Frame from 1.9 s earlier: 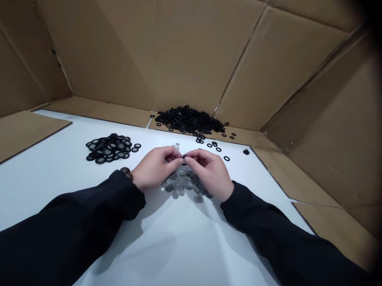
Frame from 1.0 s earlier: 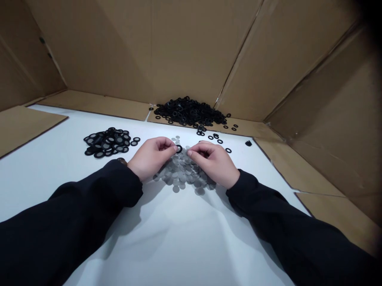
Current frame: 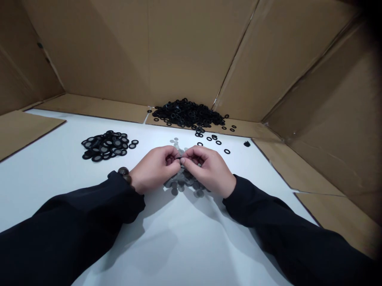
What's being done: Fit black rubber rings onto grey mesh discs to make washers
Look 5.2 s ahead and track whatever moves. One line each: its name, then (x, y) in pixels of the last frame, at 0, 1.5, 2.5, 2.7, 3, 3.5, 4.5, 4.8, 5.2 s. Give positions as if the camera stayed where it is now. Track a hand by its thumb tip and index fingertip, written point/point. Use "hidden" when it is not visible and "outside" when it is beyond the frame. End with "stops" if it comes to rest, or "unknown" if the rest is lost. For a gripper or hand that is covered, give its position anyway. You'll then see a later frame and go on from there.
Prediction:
left hand: (181, 163)/(179, 165) (184, 154)/(183, 161) (185, 159)/(180, 164) (184, 157)/(181, 162) (187, 161)/(180, 164) (184, 163)/(178, 161) (186, 161)/(181, 164) (184, 158)/(182, 160) (186, 157)/(182, 161)

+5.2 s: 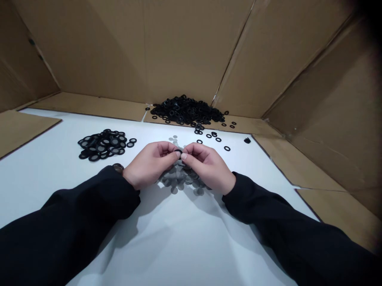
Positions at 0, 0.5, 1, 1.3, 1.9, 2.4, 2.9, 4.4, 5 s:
left hand: (184, 155)/(180, 158) (183, 154)/(178, 156) (182, 156)/(179, 159) (184, 164)/(177, 164) (181, 163)/(176, 162) (180, 155)/(177, 158) (182, 157)/(179, 156) (182, 148)/(178, 154) (186, 154)/(183, 160)

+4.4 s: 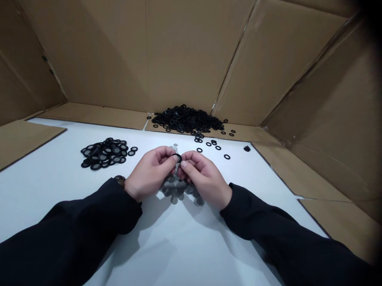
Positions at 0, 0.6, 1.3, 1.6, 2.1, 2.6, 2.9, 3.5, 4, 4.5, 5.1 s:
black rubber ring: (177, 158) (180, 163) (178, 160) (178, 163) (180, 161) (180, 165) (180, 163) (178, 164) (180, 164) stops
left hand: (182, 158)/(178, 164) (185, 164)/(183, 170) (183, 159)/(181, 163) (183, 165)/(181, 169) (183, 162)/(181, 165) (186, 167)/(184, 172) stops
right hand: (181, 162)/(180, 163) (183, 164)/(183, 170) (183, 161)/(181, 164) (181, 164)/(182, 169) (183, 162)/(183, 168) (183, 163)/(184, 168) (184, 162)/(185, 169) (182, 164)/(182, 168) (184, 163)/(185, 168) (183, 165)/(183, 169) (184, 169)/(181, 162)

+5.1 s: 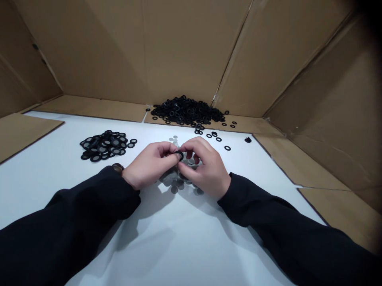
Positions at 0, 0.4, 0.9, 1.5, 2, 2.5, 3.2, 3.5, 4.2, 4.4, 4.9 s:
black rubber ring: (180, 156) (178, 153) (176, 154) (178, 157) (177, 160) (177, 164) (176, 165) (167, 145) hidden hidden hidden
grey mesh disc: (180, 156) (178, 153) (176, 155) (178, 157) (177, 160) (177, 164) (176, 165) (167, 145) hidden hidden hidden
left hand: (183, 156)/(181, 161) (182, 152)/(178, 157) (180, 155)/(177, 158) (181, 159)/(182, 160) (179, 160)/(179, 163) (178, 166)/(174, 168) (179, 166)/(177, 170) (174, 145)/(172, 147) (117, 132)/(119, 136) (116, 129)/(118, 132) (136, 139)/(129, 133)
right hand: (183, 160)/(180, 153) (182, 161)/(179, 149) (181, 155)/(182, 157) (182, 162)/(174, 154) (181, 164)/(172, 154) (176, 168)/(168, 159) (181, 172)/(169, 160) (188, 161)/(182, 137) (196, 140)/(200, 126) (199, 139)/(197, 134) (202, 138)/(203, 135)

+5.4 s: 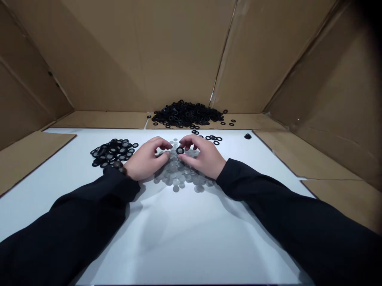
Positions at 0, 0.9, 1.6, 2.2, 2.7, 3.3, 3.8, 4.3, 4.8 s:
black rubber ring: (180, 150) (167, 144) (168, 148) (172, 149) (171, 152) (172, 149) (173, 151) (173, 148) (172, 153)
left hand: (170, 153)/(173, 150) (173, 144)/(166, 149) (173, 148)/(167, 149) (176, 152)/(172, 153) (175, 154)/(173, 157) (175, 148)/(172, 153) (178, 153)/(174, 158) (176, 147)/(172, 152) (176, 154)/(173, 157)
right hand: (181, 156)/(180, 145) (177, 162)/(174, 154) (177, 155)/(177, 159) (176, 151)/(178, 157) (175, 152)/(175, 153) (175, 150)/(176, 154) (175, 149)/(175, 153) (176, 147)/(176, 154) (175, 152)/(175, 157)

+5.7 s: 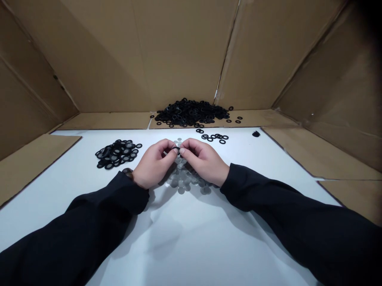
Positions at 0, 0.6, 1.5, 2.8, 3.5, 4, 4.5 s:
left hand: (181, 150)/(178, 154) (181, 153)/(178, 159) (181, 153)/(179, 159) (182, 157)/(180, 160) (182, 155)/(179, 159) (182, 156)/(179, 160) (186, 157)/(183, 161)
right hand: (181, 151)/(182, 154) (183, 155)/(185, 159) (183, 153)/(185, 158) (184, 157)/(186, 160) (182, 162)/(182, 156) (183, 155)/(184, 160) (183, 162)/(180, 154)

